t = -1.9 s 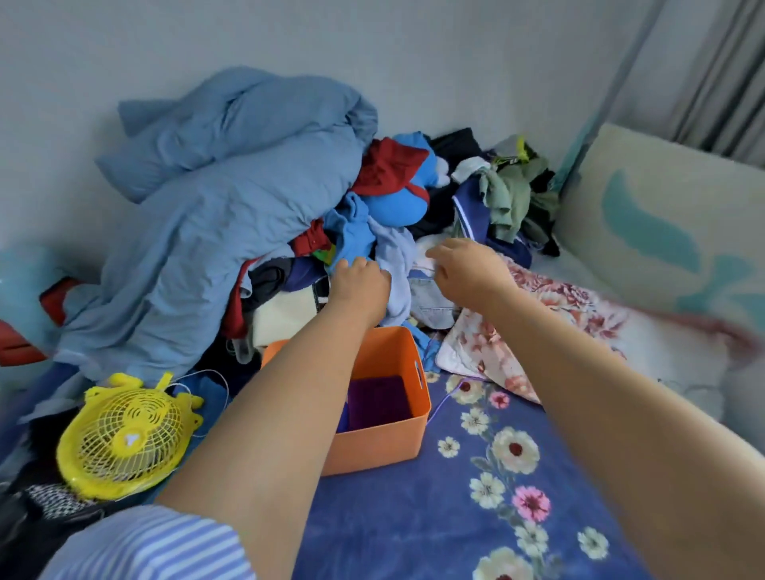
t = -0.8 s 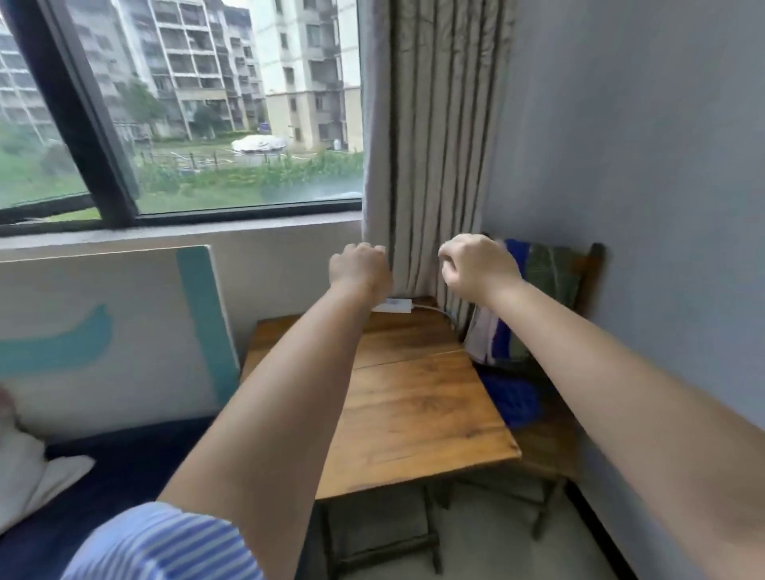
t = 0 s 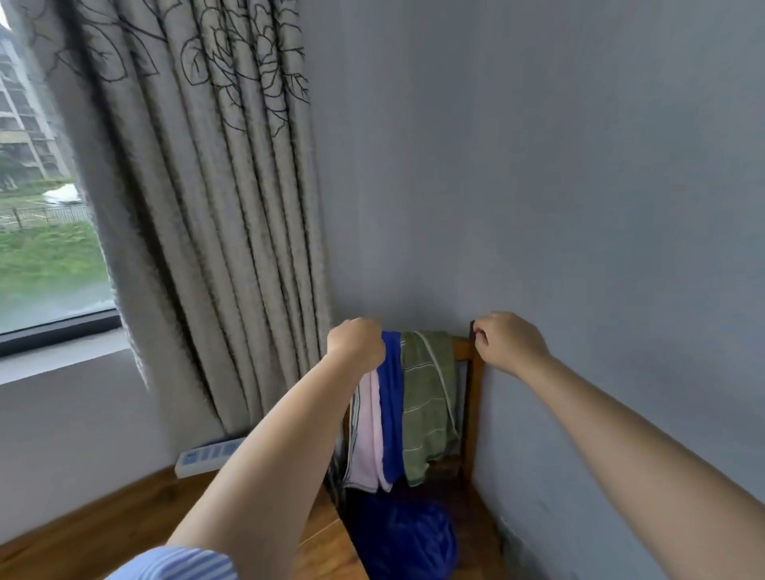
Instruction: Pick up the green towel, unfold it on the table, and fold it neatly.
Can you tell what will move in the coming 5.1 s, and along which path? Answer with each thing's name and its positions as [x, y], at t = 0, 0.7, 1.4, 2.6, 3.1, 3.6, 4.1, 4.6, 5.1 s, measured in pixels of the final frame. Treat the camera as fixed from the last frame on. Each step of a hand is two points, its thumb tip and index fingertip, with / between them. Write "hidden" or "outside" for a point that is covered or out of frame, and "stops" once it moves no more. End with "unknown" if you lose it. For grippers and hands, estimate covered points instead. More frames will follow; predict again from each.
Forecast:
green striped towel: [428, 401] [427, 387] [425, 383] outside outside outside outside outside outside
left hand: [365, 336]/[367, 340] [401, 341]/[395, 352] [405, 340]/[407, 351] [32, 529]/[40, 537] outside outside outside outside outside
right hand: [483, 328]/[480, 333] [424, 348]/[428, 336] [438, 346]/[438, 347] [207, 453]/[212, 464] [99, 554]/[100, 561] outside outside outside [82, 421]/[64, 421]

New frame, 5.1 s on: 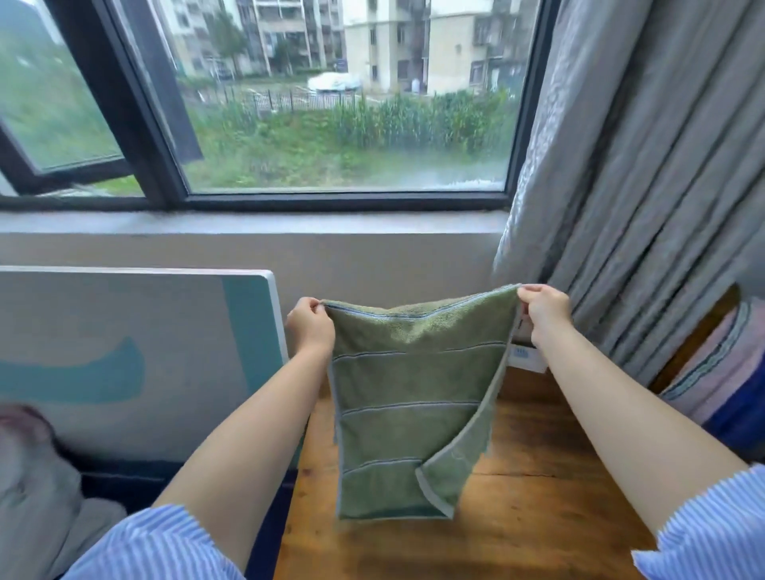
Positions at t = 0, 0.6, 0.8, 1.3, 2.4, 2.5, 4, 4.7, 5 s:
green striped towel: [412, 389] [421, 405] [422, 477] [429, 565] [435, 527] [438, 521] [431, 513] [432, 517] [429, 502]
left hand: [312, 306]/[315, 304] [330, 407]/[323, 418] [341, 517]/[331, 521] outside [368, 442]/[367, 444] [379, 424]/[378, 426] [346, 434]/[347, 434] [348, 434]/[356, 431] [349, 435]/[355, 431]
right hand: [516, 291]/[514, 287] [525, 398]/[515, 393] [531, 514]/[513, 515] outside [479, 451]/[476, 450] [481, 454]/[477, 453] [478, 408]/[479, 410] [473, 450]/[460, 440] [471, 425]/[476, 428]

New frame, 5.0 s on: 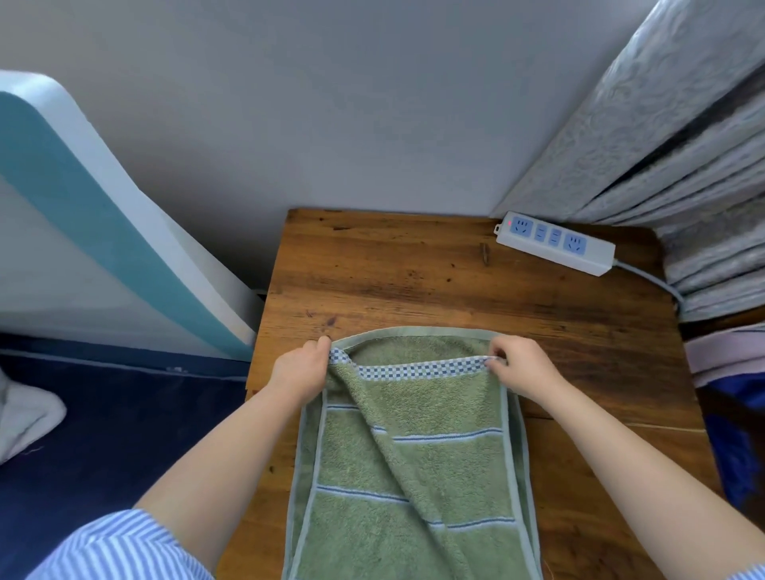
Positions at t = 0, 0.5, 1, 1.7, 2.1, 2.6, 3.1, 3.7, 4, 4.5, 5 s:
green striped towel: [414, 457] [420, 440] [419, 446] outside outside outside [555, 495] [429, 519] [422, 531] [422, 530] [425, 516]
left hand: [310, 360]/[321, 351] [321, 355]/[318, 354] [305, 344]/[299, 348] [257, 376]/[242, 367] [75, 386]/[125, 343] [110, 396]/[149, 365] [41, 221]/[100, 192] [267, 574]/[288, 548] outside outside [377, 418]/[366, 383]
right hand: [485, 356]/[491, 362] [494, 328]/[487, 326] [484, 328]/[481, 332] [645, 398]/[618, 385] outside outside outside outside outside outside [528, 394]/[540, 369]

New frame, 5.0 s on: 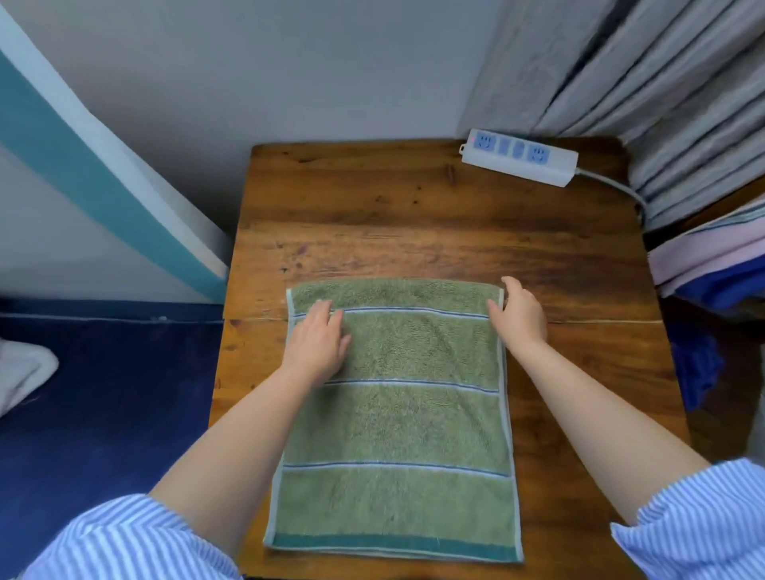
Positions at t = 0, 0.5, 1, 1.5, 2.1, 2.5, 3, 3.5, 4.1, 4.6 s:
green striped towel: [397, 413] [397, 395] [397, 395] [397, 398] [395, 445] [388, 507] [391, 491] [392, 483] [394, 470] [394, 470]
left hand: [348, 331]/[337, 302] [350, 317]/[333, 284] [367, 337]/[349, 305] [307, 295]/[318, 264] [272, 348]/[287, 341] [269, 497]/[275, 481] [257, 533]/[278, 517] [297, 555]/[287, 537] [344, 441]/[337, 399] [311, 433]/[288, 394]
right hand: [491, 298]/[503, 276] [503, 292]/[507, 276] [444, 347]/[456, 315] [482, 289]/[467, 258] [514, 352]/[495, 346] [557, 550]/[537, 542] outside [499, 563]/[497, 556] [390, 433]/[400, 390] [491, 441]/[521, 407]

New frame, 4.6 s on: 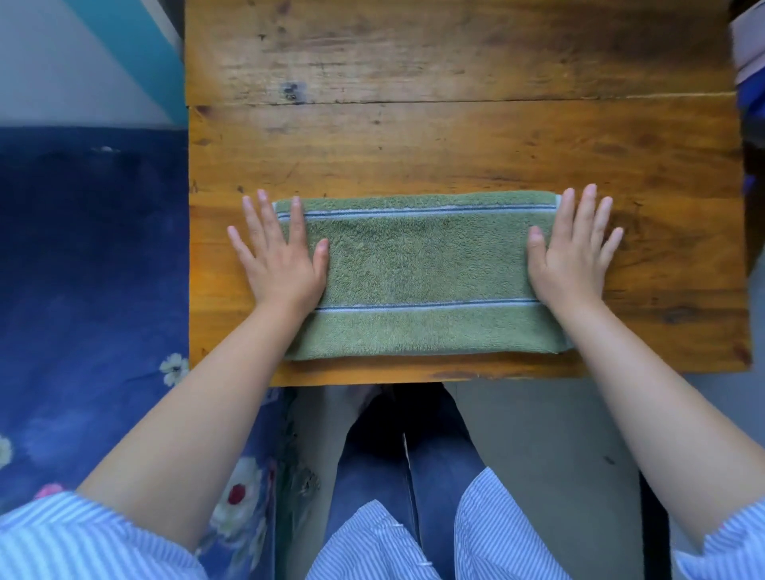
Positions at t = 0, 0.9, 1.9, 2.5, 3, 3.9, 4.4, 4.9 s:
green striped towel: [423, 274] [423, 274] [588, 211] [622, 207] [593, 229] [603, 229] [603, 229] [596, 234]
left hand: [321, 238]/[288, 192] [445, 263]/[431, 222] [626, 33]/[645, 26] [553, 159]/[565, 150] [507, 256]/[523, 251] [593, 201]/[578, 158] [568, 212]/[570, 172] [515, 251]/[491, 252]
right hand: [534, 230]/[570, 191] [538, 337]/[572, 317] outside/[751, 110] [725, 246]/[716, 225] [661, 339]/[651, 309] [611, 200]/[625, 164] [662, 207]/[691, 172] [550, 178]/[537, 118]

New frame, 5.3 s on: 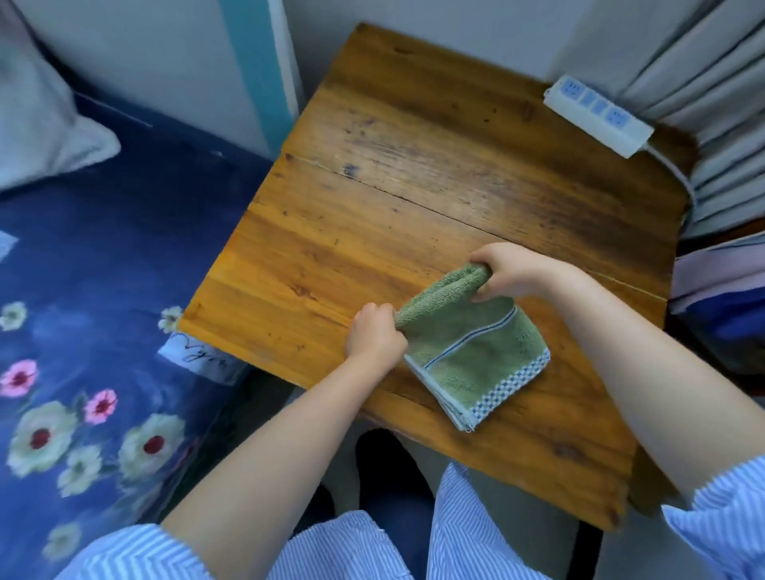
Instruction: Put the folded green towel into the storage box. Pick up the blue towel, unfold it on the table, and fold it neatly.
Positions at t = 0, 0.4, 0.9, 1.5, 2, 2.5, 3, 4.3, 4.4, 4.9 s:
green striped towel: [473, 344] [123, 354] outside outside outside outside outside outside stops
left hand: [388, 329]/[388, 316] [44, 403]/[62, 370] outside outside outside outside outside outside outside unknown
right hand: [469, 299]/[468, 283] [196, 328]/[182, 299] outside outside outside outside outside outside outside unknown

